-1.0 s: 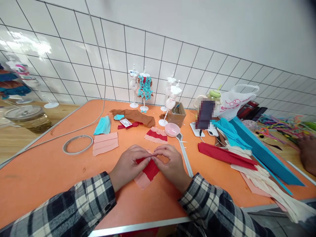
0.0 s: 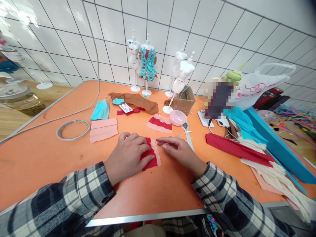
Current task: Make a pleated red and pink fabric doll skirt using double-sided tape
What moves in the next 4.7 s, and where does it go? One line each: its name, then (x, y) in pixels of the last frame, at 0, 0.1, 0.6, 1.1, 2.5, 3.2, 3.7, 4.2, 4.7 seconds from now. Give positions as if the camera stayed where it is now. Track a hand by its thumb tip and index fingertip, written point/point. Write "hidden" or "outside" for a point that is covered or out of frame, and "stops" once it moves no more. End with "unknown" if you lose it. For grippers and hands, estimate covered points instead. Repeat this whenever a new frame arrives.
pleated red and pink fabric piece: (150, 153) (152, 154) (150, 149) (151, 147) (150, 146) (149, 145) (148, 145) stops
left hand: (153, 154)/(148, 154) (154, 153)/(149, 154) (156, 154)/(153, 153) (154, 152)/(152, 153) (154, 150)/(153, 152) (149, 148)/(148, 149) (147, 147)/(144, 149) (146, 146)/(144, 148) (143, 147)/(141, 147)
right hand: (162, 146)/(156, 141) (164, 145)/(157, 142) (164, 148)/(158, 146) (160, 151)/(157, 150) (159, 150)/(158, 150) (160, 149)/(159, 150) (159, 148)/(160, 149) (167, 145)/(161, 142) (163, 151)/(154, 146)

